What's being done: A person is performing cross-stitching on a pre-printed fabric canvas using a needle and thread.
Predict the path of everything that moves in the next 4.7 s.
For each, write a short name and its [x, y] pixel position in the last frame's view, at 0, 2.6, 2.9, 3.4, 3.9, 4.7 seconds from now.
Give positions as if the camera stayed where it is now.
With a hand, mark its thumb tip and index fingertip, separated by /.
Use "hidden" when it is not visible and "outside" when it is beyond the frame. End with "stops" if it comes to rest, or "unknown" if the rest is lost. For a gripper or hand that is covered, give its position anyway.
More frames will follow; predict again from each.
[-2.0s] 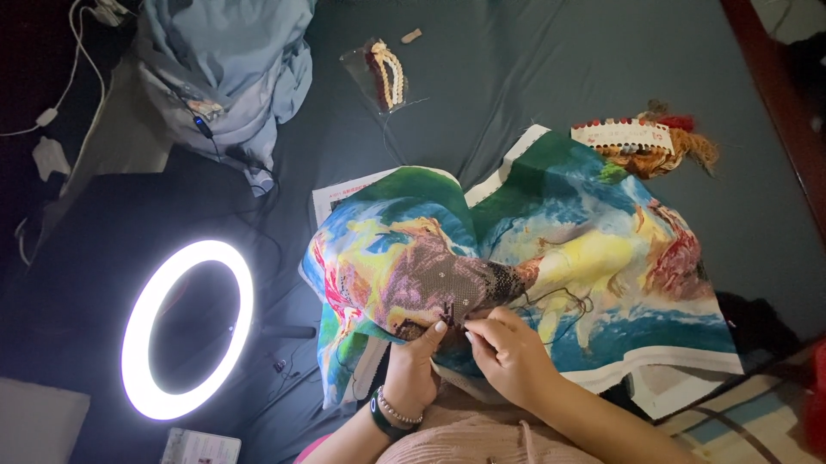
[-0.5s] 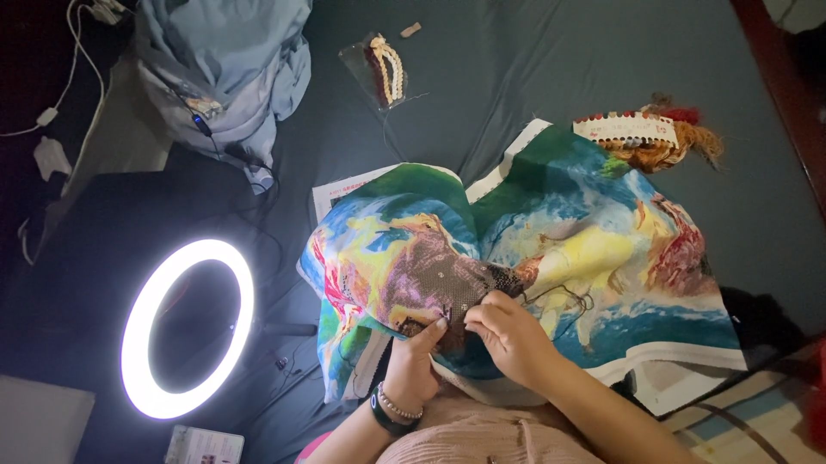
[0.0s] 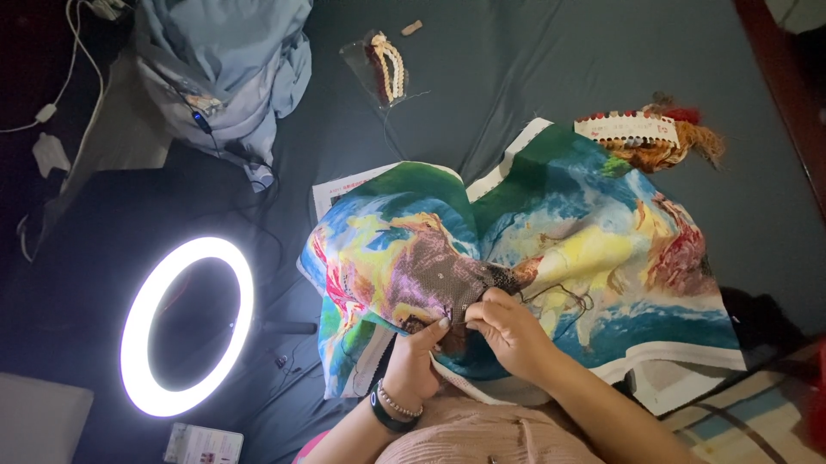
left hand: [447, 319]/[456, 307] [446, 318]/[445, 301] [446, 332]/[451, 320] [450, 322]/[456, 310] [455, 325]/[451, 323] [453, 328]/[442, 314]
right hand: [470, 322]/[469, 322] [682, 218]/[682, 226] [482, 330]/[475, 313] [476, 343]/[469, 331] [473, 356]/[468, 345] [480, 345]/[473, 332]

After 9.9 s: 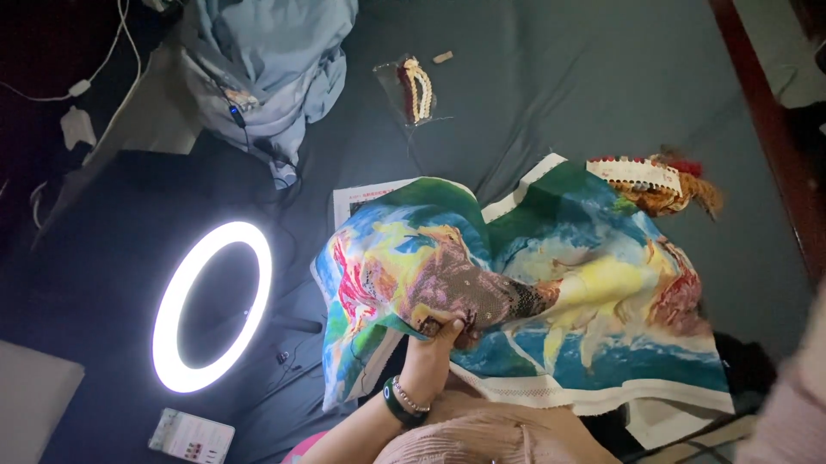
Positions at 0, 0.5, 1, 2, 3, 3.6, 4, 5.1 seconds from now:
left hand: [457, 320]/[450, 322] [458, 321]/[457, 324] [459, 320]/[460, 316] [466, 324]/[466, 317] [467, 323]/[461, 321] [471, 322]/[463, 328] [469, 322]/[466, 304] [460, 324]/[455, 324]

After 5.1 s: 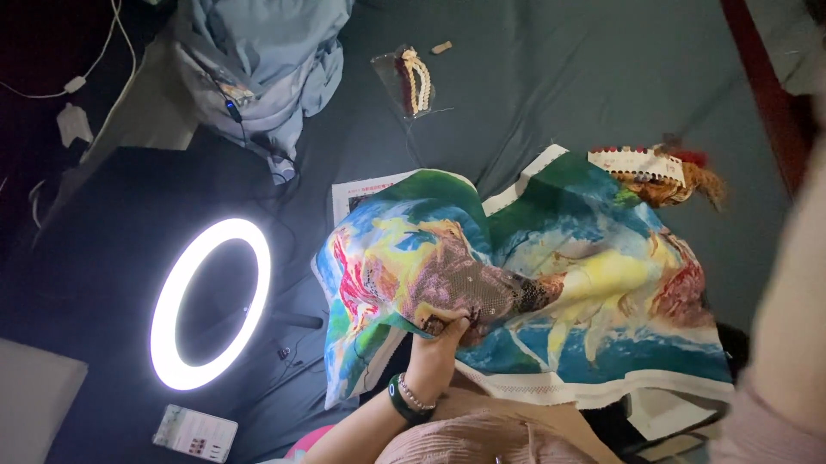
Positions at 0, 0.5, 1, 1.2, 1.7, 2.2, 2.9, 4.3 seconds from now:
needle with dark thread: hidden hidden hidden [566, 267] [480, 329] stops

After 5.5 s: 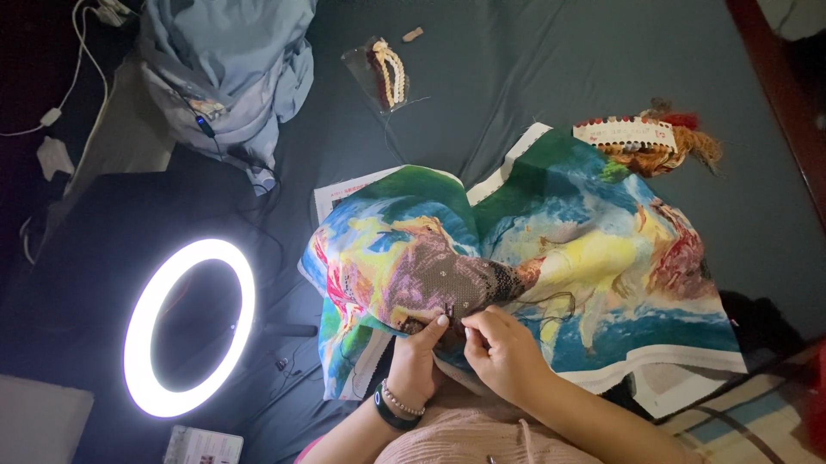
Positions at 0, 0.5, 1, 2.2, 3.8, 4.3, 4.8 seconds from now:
needle with dark thread: [457, 320] [458, 321] [461, 315] [434, 316] hidden [463, 314] [461, 314]
left hand: [445, 316]/[440, 297] [447, 317]/[444, 307] [447, 316]/[451, 301] [443, 316]/[437, 293] [444, 329]/[446, 317] stops
right hand: [470, 332]/[466, 326] [470, 328]/[466, 326] [471, 317]/[469, 316] [453, 323]/[445, 318] unknown

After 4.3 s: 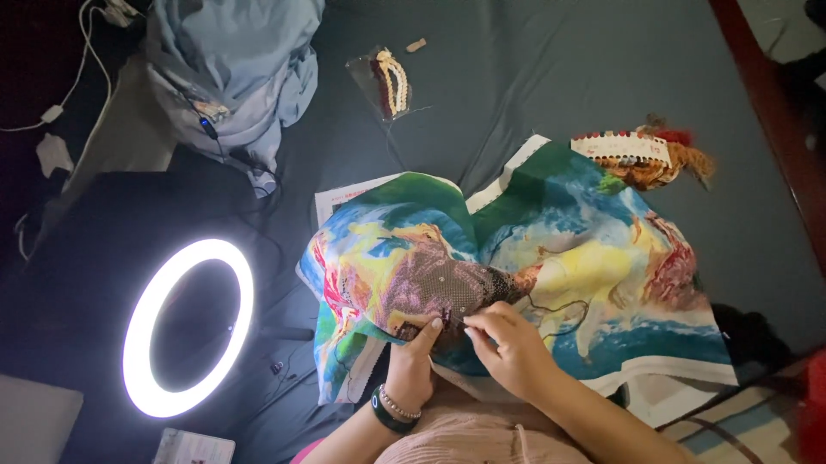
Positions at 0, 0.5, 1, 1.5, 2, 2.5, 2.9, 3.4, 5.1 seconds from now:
needle with dark thread: [460, 320] [457, 320] [457, 320] [457, 320] [459, 322] [459, 321] [459, 319] [435, 321] hidden
left hand: [436, 322]/[439, 316] [439, 322]/[439, 318] [442, 320]/[440, 315] [442, 325]/[445, 317] [448, 320]/[443, 320] [447, 319]/[448, 305] [448, 319]/[450, 300] [446, 324]/[442, 308] [445, 317]/[449, 327]
right hand: [469, 332]/[465, 320] [469, 335]/[463, 319] [470, 333]/[464, 319] [469, 335]/[464, 321] [469, 331]/[466, 323] [472, 324]/[470, 323] [471, 322]/[469, 320] [463, 328]/[441, 315] [806, 235]/[793, 212]

